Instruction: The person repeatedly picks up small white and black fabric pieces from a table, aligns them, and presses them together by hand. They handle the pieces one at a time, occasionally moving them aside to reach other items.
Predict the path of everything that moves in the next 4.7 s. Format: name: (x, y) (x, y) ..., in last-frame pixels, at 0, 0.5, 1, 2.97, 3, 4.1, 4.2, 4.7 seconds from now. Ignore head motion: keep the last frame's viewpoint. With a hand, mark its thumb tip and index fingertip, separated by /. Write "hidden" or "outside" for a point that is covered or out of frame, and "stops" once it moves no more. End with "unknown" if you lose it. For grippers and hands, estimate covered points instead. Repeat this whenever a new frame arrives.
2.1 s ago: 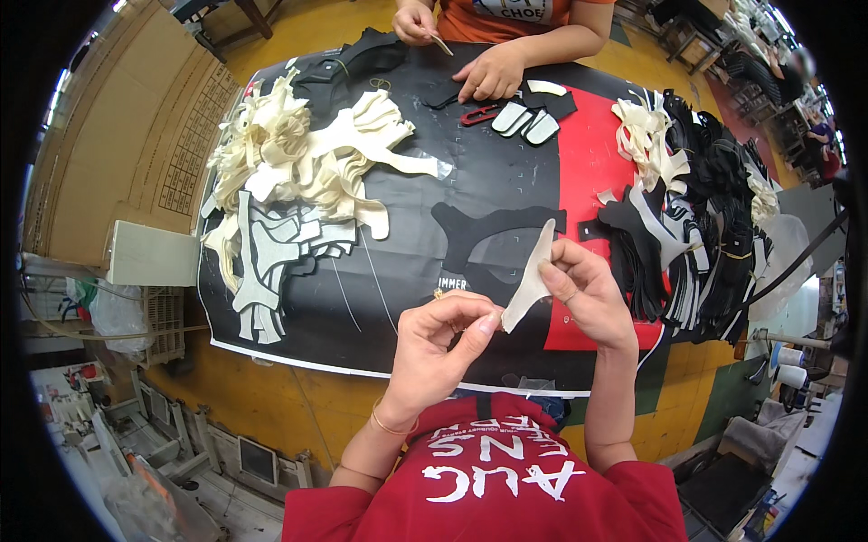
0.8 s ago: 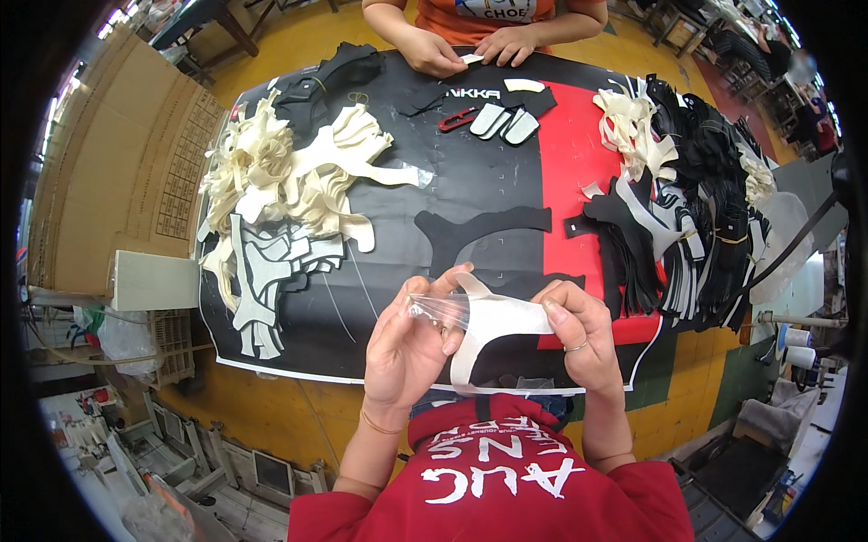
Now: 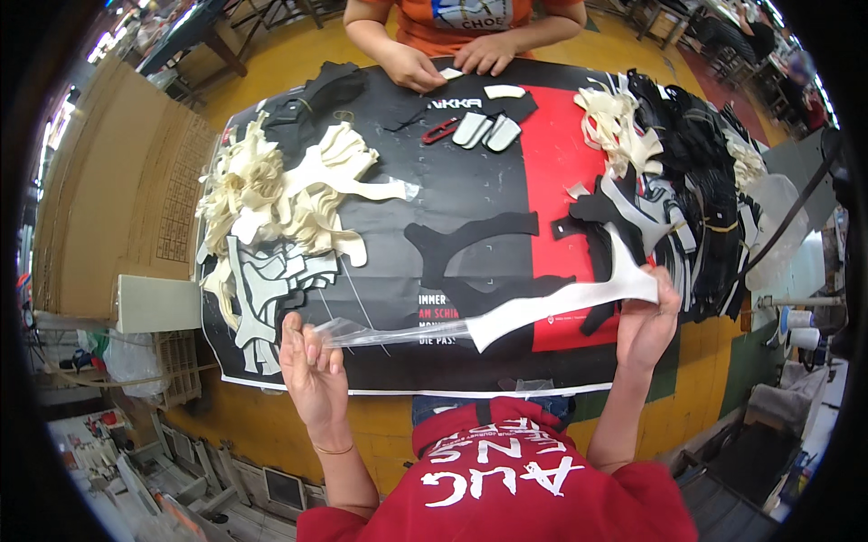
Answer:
white Y-shaped fabric piece: (617, 285) (676, 254) (639, 256) (447, 263) stops
clear backing film: (387, 332) (459, 388) (526, 388) hidden hidden hidden hidden hidden
left hand: (288, 332)/(289, 313) (483, 417)/(486, 411) (479, 386)/(505, 387) (443, 324)/(440, 295) (443, 324)/(440, 295) (444, 323)/(441, 290) (445, 324)/(441, 290) (478, 304)/(440, 243)
right hand: (666, 281)/(650, 281) (717, 264)/(703, 249) (671, 263)/(648, 258) (445, 247)/(457, 244) stops

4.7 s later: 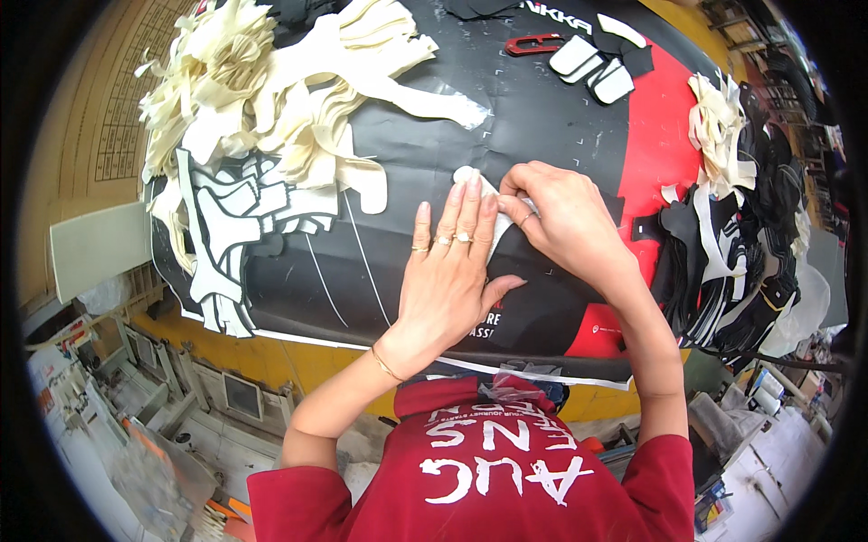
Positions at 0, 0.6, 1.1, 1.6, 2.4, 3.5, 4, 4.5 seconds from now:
white Y-shaped fabric piece: (499, 217) (481, 207) (482, 207) (456, 212) (443, 225) (474, 219) (210, 228) (208, 265)
black Y-shaped fabric piece: (491, 212) (506, 225) (509, 226) (456, 215) (443, 228) (475, 223) (210, 233) (211, 271)
black Y-shaped fabric piece: (542, 295) (542, 295) (542, 295) (542, 295) (542, 295) (542, 295) (533, 311) (494, 240)
left hand: (516, 282)/(491, 194) (512, 300)/(496, 202) (512, 301)/(494, 200) (529, 296)/(516, 204) (561, 275)/(541, 197) (512, 227)/(506, 204) (231, 240)/(188, 222) (328, 189)/(308, 167)
right hand: (503, 201)/(516, 193) (564, 209)/(581, 212) (557, 209)/(578, 208) (573, 216)/(586, 219) (566, 207)/(580, 204) (615, 262)/(624, 232) (544, 310)/(558, 283) (480, 216)/(487, 191)

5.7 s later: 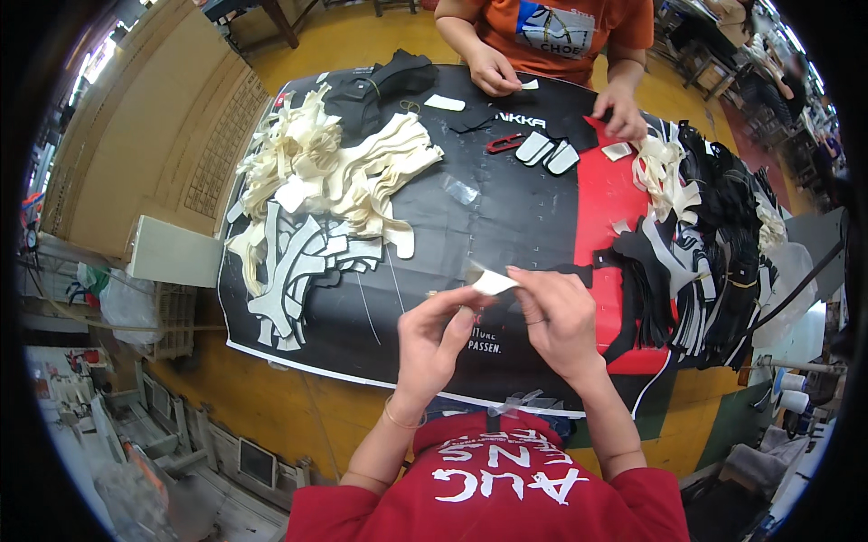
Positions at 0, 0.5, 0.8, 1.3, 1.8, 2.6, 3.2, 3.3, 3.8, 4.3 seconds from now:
white Y-shaped fabric piece: (494, 283) (497, 353) (498, 359) (538, 357) (542, 356) (542, 354) (537, 361) (536, 361) (539, 356) (528, 345)
cream Y-shaped fabric piece: (494, 282) (498, 350) (499, 358) (540, 357) (544, 356) (543, 354) (536, 361) (535, 361) (537, 356) (527, 346)
left hand: (468, 302)/(474, 282) (480, 326)/(488, 318) (493, 345)/(497, 335) (517, 369)/(528, 349) (518, 377)/(531, 354) (519, 374)/(533, 352) (517, 381)/(528, 360) (515, 381)/(527, 361) (517, 377)/(530, 356) (511, 365)/(520, 341)
right hand: (512, 295)/(510, 272) (512, 349)/(509, 359) (517, 355)/(521, 351) (534, 374)/(533, 365) (539, 375)/(540, 368) (538, 375)/(540, 366) (537, 380)/(537, 373) (535, 381)/(536, 374) (538, 375)/(538, 368) (527, 361)/(528, 355)

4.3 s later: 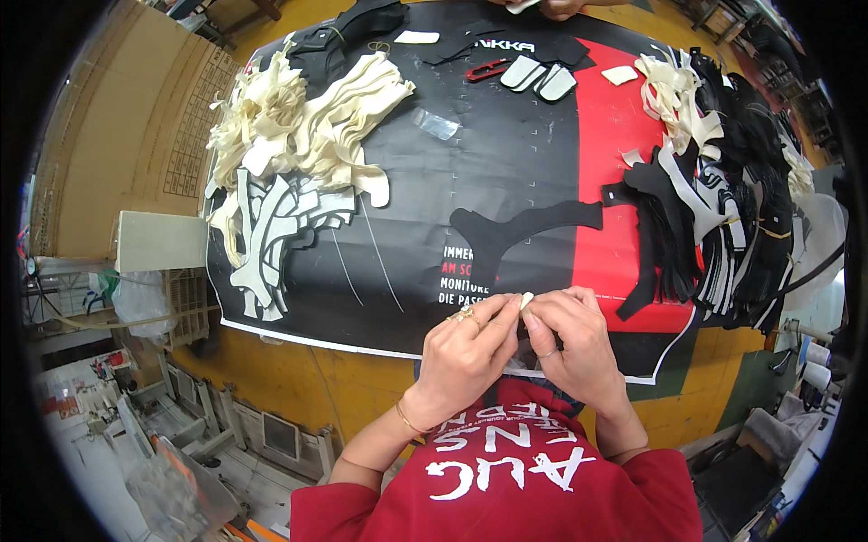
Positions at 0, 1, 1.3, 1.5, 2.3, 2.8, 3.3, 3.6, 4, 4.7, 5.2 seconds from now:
white Y-shaped fabric piece: (526, 301) (512, 294) (502, 296) (486, 291) (316, 274) (378, 309) (615, 283) (509, 234) (486, 237) (484, 242) (482, 231)
cream Y-shaped fabric piece: (526, 301) (517, 301) (510, 303) (516, 298) (618, 207) (366, 138) stops
left hand: (508, 324)/(517, 296) (496, 305)/(501, 288) (486, 298)/(493, 286) (468, 280)/(484, 276) (274, 272)/(293, 263) (341, 302)/(352, 294) (515, 314)/(512, 266) (466, 288)/(461, 254) (466, 305)/(465, 283) (469, 304)/(466, 275) (466, 304)/(467, 271)
right hand: (526, 320)/(527, 312) (513, 308)/(515, 303) (514, 310)/(513, 305) (524, 302)/(517, 303) (656, 191)/(637, 192) (382, 278)/(353, 193) (618, 280)/(616, 271) (518, 227)/(520, 222) (488, 229)/(493, 224) (489, 229)/(493, 224) (483, 218)/(495, 206)

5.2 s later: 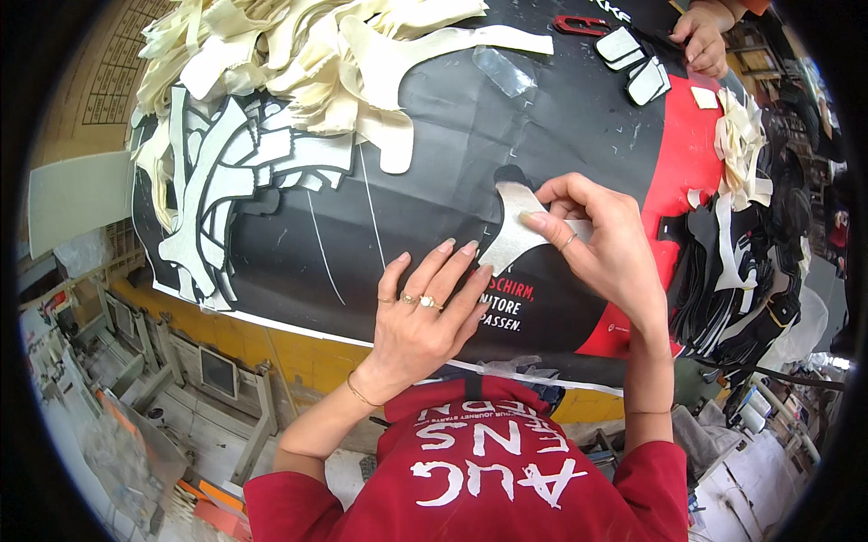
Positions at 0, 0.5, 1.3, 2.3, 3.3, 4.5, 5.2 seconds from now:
black Y-shaped fabric piece: (513, 179) (513, 179) (531, 245) hidden (487, 231) (480, 234) (538, 240)
white Y-shaped fabric piece: (517, 226) (519, 229) (530, 228) (524, 224) (496, 227) (481, 229) (536, 235)
left hand: (472, 304)/(484, 270) (471, 304)/(483, 272) (535, 289)/(527, 197) unknown
right hand: (530, 216)/(545, 202) (535, 212)/(548, 211) (541, 212)/(564, 186) (587, 242)/(605, 247) (606, 259)/(611, 260) (599, 261)/(619, 245) (569, 271)/(602, 219)

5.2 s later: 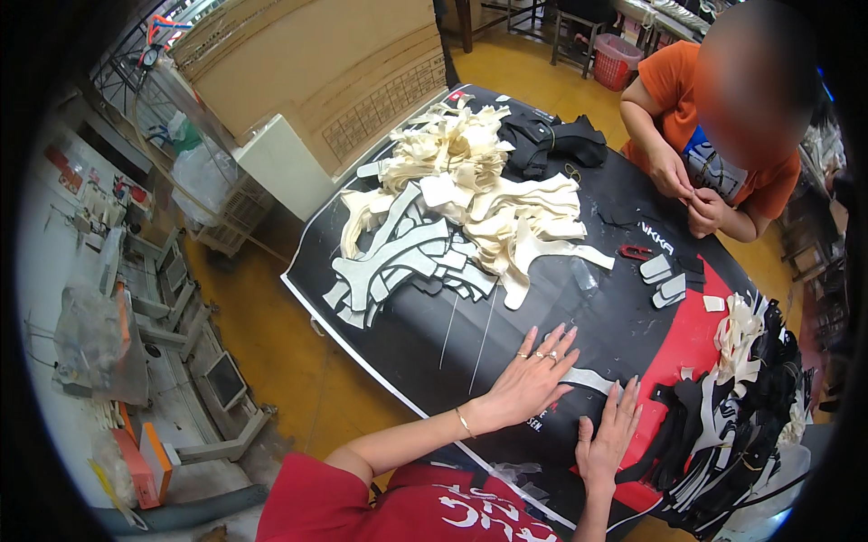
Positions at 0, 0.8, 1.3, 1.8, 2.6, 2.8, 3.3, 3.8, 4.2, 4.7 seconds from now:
black Y-shaped fabric piece: (570, 381) (520, 369) (453, 323) (397, 260) hidden hidden hidden hidden hidden hidden
white Y-shaped fabric piece: (570, 377) (523, 368) (457, 322) (399, 259) stops
pale grey Y-shaped fabric piece: (708, 431) (708, 431) (708, 431) (708, 431) (708, 431) (708, 431) (702, 416) (752, 398) (722, 407) (722, 407)
stack of black fabric pieces: (675, 431) (675, 431) (675, 431) (671, 423) (669, 422) (664, 422) (660, 428) (662, 426) (660, 421) (665, 415)
left hand: (567, 389)/(575, 351) (515, 379)/(521, 347) (444, 340)/(449, 299) (443, 317)/(445, 277) (547, 432)/(569, 408) (564, 443)/(590, 419) (616, 453)/(657, 424) (610, 450)/(647, 424) (610, 451)/(646, 424) (629, 440)/(653, 416)
right hand: (583, 414)/(616, 384) (581, 447)/(588, 442) (620, 440)/(626, 437) (665, 429)/(689, 424) (673, 429)/(682, 429) (660, 430)/(679, 429) (676, 436)/(698, 425) (741, 402)/(754, 403) (678, 428)/(688, 430) (665, 438)/(677, 429)

